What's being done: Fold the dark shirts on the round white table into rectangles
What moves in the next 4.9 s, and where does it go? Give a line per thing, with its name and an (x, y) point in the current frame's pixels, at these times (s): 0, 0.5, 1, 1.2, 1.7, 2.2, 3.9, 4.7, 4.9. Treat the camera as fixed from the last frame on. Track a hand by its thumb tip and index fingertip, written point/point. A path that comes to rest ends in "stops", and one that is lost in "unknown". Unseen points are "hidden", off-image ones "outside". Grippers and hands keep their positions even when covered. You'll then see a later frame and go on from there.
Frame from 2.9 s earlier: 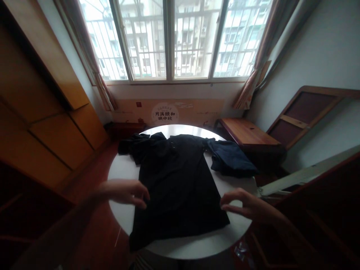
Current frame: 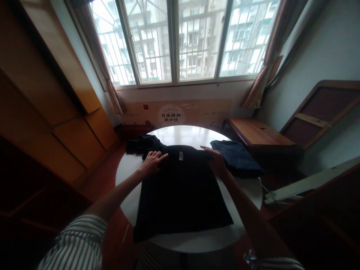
black polo shirt with striped sleeve: (181, 189) (184, 179) (182, 173) (180, 164) (182, 165) (181, 173) (185, 190) stops
left hand: (162, 166)/(167, 158) (151, 153)/(149, 145) (144, 124)/(147, 119) (166, 134)/(169, 130) (152, 197)/(166, 186) (140, 213)/(148, 213) unknown

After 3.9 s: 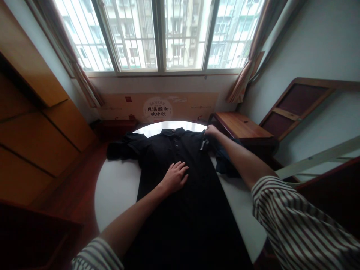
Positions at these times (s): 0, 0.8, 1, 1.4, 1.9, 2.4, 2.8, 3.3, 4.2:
black polo shirt with striped sleeve: (183, 197) (182, 197) (183, 196) (183, 196) (182, 196) (183, 200) (184, 198) (182, 188) (193, 218)

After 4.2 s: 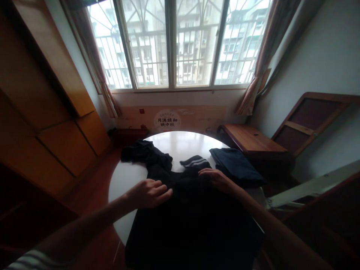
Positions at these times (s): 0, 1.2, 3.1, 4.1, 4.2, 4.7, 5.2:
black polo shirt with striped sleeve: (188, 214) (185, 192) (176, 197) (177, 188) stops
left hand: (163, 192)/(171, 192) (127, 138)/(127, 138) (128, 191)/(127, 197) (142, 142)/(139, 147) (142, 143)/(139, 147) (130, 141)/(130, 144) (142, 137)/(141, 132)
right hand: (209, 179)/(199, 174) (238, 145)/(234, 146) (213, 225)/(213, 227) unknown

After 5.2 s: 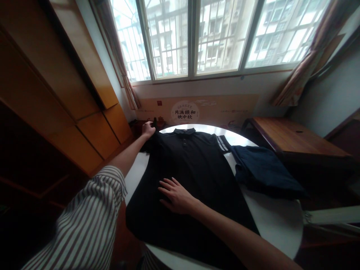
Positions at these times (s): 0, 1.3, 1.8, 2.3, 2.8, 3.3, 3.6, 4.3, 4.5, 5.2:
black polo shirt with striped sleeve: (190, 184) (192, 189) (192, 188) (192, 189) (190, 186) (191, 187) (191, 188) (187, 191) stops
left hand: (157, 129)/(155, 124) (171, 147)/(171, 145) (171, 147)/(171, 145) (171, 147)/(171, 145) (170, 147)/(171, 145) (170, 147)/(171, 145) (170, 147)/(171, 145) (153, 256)/(166, 240) (150, 250)/(163, 242) (146, 232)/(160, 232)
right hand: (161, 203)/(157, 190) (222, 142)/(227, 142) unknown

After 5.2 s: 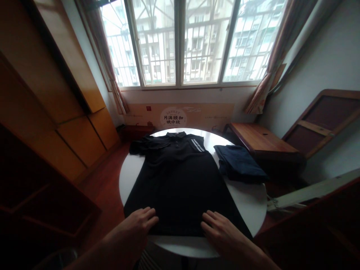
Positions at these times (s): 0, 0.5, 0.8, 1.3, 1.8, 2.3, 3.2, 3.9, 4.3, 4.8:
black polo shirt with striped sleeve: (181, 184) (182, 185) (181, 188) (181, 187) (180, 188) (180, 186) (180, 184) (184, 206) (184, 210) (183, 209)
left hand: (145, 226)/(158, 225) (120, 225)/(139, 213) (111, 231)/(128, 222) (113, 230)/(121, 227) (126, 217)/(127, 215) (156, 141)/(154, 142) (159, 135)/(157, 133) (123, 215)/(125, 215) (141, 168)/(142, 165) (145, 162)/(144, 164)
right hand: (209, 230)/(205, 233) (248, 230)/(232, 225) (260, 244)/(246, 242) (256, 244)/(237, 234) (245, 219)/(241, 213) (201, 140)/(205, 139) (197, 135)/(197, 134) (250, 214)/(246, 223) (222, 175)/(216, 176) (214, 164)/(215, 165)

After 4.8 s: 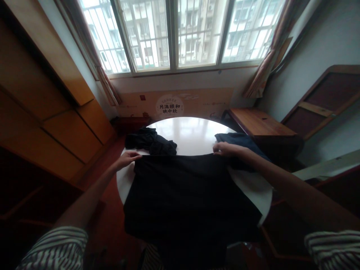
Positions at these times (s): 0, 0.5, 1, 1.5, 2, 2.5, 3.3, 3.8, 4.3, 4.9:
black polo shirt with striped sleeve: (186, 201) (180, 176) (179, 176) (180, 175) (188, 178) (199, 177) stops
left hand: (142, 157)/(141, 158) (143, 145)/(140, 146) (140, 162)/(138, 161) (146, 166)/(142, 170) (164, 159)/(163, 151) (223, 183)/(215, 158) (186, 149)/(184, 148) (185, 151)/(184, 148) (182, 149)/(182, 146) (179, 145)/(181, 143)
right hand: (216, 154)/(216, 155) (205, 138)/(203, 137) (171, 198)/(170, 191) (172, 183)/(171, 183) (179, 162)/(173, 167) (203, 154)/(204, 155) (211, 149)/(209, 146) (211, 143)/(206, 144) (209, 148)/(204, 149) (207, 154)/(205, 151)

